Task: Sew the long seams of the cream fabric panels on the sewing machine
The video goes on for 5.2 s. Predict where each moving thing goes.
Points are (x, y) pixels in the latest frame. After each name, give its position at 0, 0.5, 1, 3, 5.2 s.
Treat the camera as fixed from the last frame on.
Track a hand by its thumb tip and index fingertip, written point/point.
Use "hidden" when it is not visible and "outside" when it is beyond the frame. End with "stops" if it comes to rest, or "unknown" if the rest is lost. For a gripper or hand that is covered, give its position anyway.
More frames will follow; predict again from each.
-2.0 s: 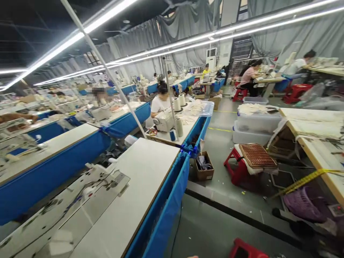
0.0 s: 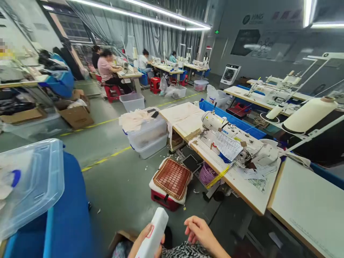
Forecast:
white handheld device: (153, 234) (153, 200) (176, 172) (157, 119) (155, 119)
red stool with woven seat mat: (171, 183) (171, 183) (171, 183) (171, 166) hidden
left hand: (152, 221)/(163, 241) (154, 190)/(156, 208) (176, 162)/(178, 171) (159, 119)/(158, 118) (171, 128)/(171, 131)
right hand: (185, 220)/(185, 224) (180, 191)/(180, 199) (196, 160)/(194, 168) (173, 153)/(173, 154) (171, 144)/(173, 144)

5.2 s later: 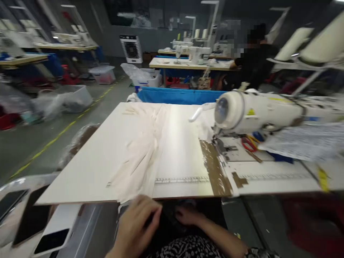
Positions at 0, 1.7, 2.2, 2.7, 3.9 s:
wooden-handled awl: (253, 155) (249, 156) (254, 160) (252, 168) (206, 193)
pile of cream fabric panels: (142, 153) (127, 146) (119, 147) (120, 146) (135, 133)
left hand: (155, 212)/(159, 212) (106, 169)/(112, 164) (103, 164)/(101, 164) (102, 146)/(103, 149) (162, 164)/(161, 159)
right hand: (172, 216)/(172, 210) (250, 158)/(248, 155) (254, 162)/(252, 160) (253, 169)/(249, 167) (200, 202)/(193, 201)

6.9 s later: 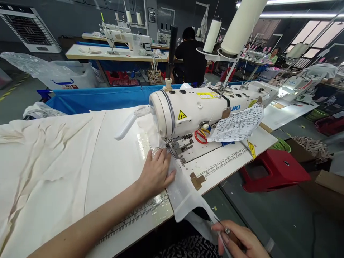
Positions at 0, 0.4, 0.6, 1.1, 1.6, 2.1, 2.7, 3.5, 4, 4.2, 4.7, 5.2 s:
wooden-handled awl: hidden hidden hidden (227, 221) (214, 206) (204, 193) (195, 182) (195, 191) (198, 198) (196, 196) (196, 190) (197, 194)
sheer white fabric panel: (184, 195) (184, 193) (183, 192) (183, 187) (182, 178) (184, 178) (183, 176) (181, 187) (179, 186) (178, 182) (177, 174) (176, 197)
left hand: (175, 169)/(170, 153) (173, 167)/(170, 152) (172, 166)/(170, 152) (173, 170)/(174, 158) (173, 170)/(174, 158) (173, 169)/(174, 158) (169, 163)/(170, 154) (166, 159)/(169, 151) (169, 163)/(172, 154) (169, 165)/(172, 156) (168, 164)/(172, 154) (163, 154)/(167, 156)

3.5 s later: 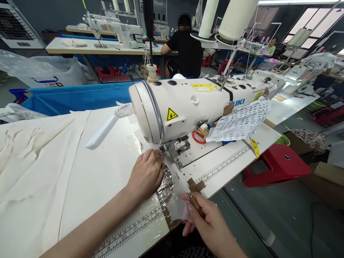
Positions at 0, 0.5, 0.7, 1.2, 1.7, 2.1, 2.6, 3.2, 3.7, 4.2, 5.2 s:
wooden-handled awl: (194, 202) (197, 211) (195, 209) (195, 202) (195, 220) (189, 194) (177, 178) (174, 165) (172, 163) (173, 165) (193, 203)
sheer white fabric panel: (177, 197) (175, 196) (174, 192) (173, 182) (171, 215) (177, 184) (164, 172) (158, 170) (159, 170) (160, 171) (173, 186)
left hand: (160, 164)/(163, 155) (163, 169)/(166, 158) (163, 171)/(167, 160) (162, 170)/(166, 158) (156, 158)/(161, 160) (159, 155)/(159, 157) (162, 155)/(160, 157) (160, 159)/(159, 156) (160, 156)/(160, 156) (162, 155)/(160, 156) (154, 163)/(166, 159)
right hand: (187, 201)/(179, 200) (190, 210)/(181, 210) (187, 207)/(179, 208) (186, 201)/(178, 199) (187, 231)/(169, 221) (190, 200)/(181, 190) (176, 187)/(169, 177) (177, 173)/(171, 164) (178, 173)/(171, 164) (177, 172)/(171, 163) (194, 208)/(185, 203)

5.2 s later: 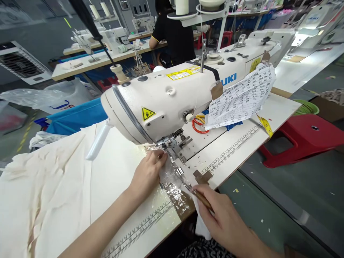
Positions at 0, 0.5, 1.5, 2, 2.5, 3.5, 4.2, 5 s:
wooden-handled awl: (198, 195) (222, 212) (212, 195) (202, 182) (193, 175) (168, 187) (180, 163) (175, 161)
sheer white fabric panel: (177, 181) (202, 204) (197, 205) (187, 197) (183, 193) (166, 196) (170, 178) (168, 176)
left hand: (157, 162)/(168, 156) (158, 169)/(170, 156) (156, 163)/(168, 154) (158, 161)/(168, 154) (160, 161)/(166, 153) (162, 159)/(167, 157) (163, 153)/(164, 156) (163, 153)/(163, 154)
right hand: (200, 200)/(190, 195) (220, 213)/(208, 207) (205, 196)/(199, 196) (197, 183)/(192, 184) (190, 176)/(183, 174) (168, 191)/(156, 185) (184, 170)/(179, 163) (179, 167)/(174, 162)

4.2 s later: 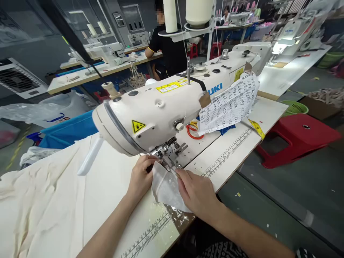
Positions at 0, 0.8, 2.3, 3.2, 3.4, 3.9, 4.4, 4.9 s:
wooden-handled awl: (176, 171) (171, 169) (195, 206) (191, 193) (188, 189) (181, 187) (173, 181) (180, 190)
sheer white fabric panel: (166, 188) (164, 185) (178, 207) (181, 199) (180, 197) (180, 191) (170, 182) (167, 190)
left hand: (159, 162)/(160, 164) (158, 162)/(159, 163) (160, 172)/(166, 165) (164, 177)/(164, 161) (165, 178)/(165, 162) (168, 182)/(168, 166) (164, 177)/(165, 163) (153, 174)/(160, 162)
right hand: (180, 178)/(176, 171) (175, 175)/(170, 170) (200, 208)/(192, 206) (199, 196)/(191, 196) (196, 192)/(188, 192) (190, 192)/(184, 191) (182, 185)/(176, 184) (180, 192)/(177, 197)

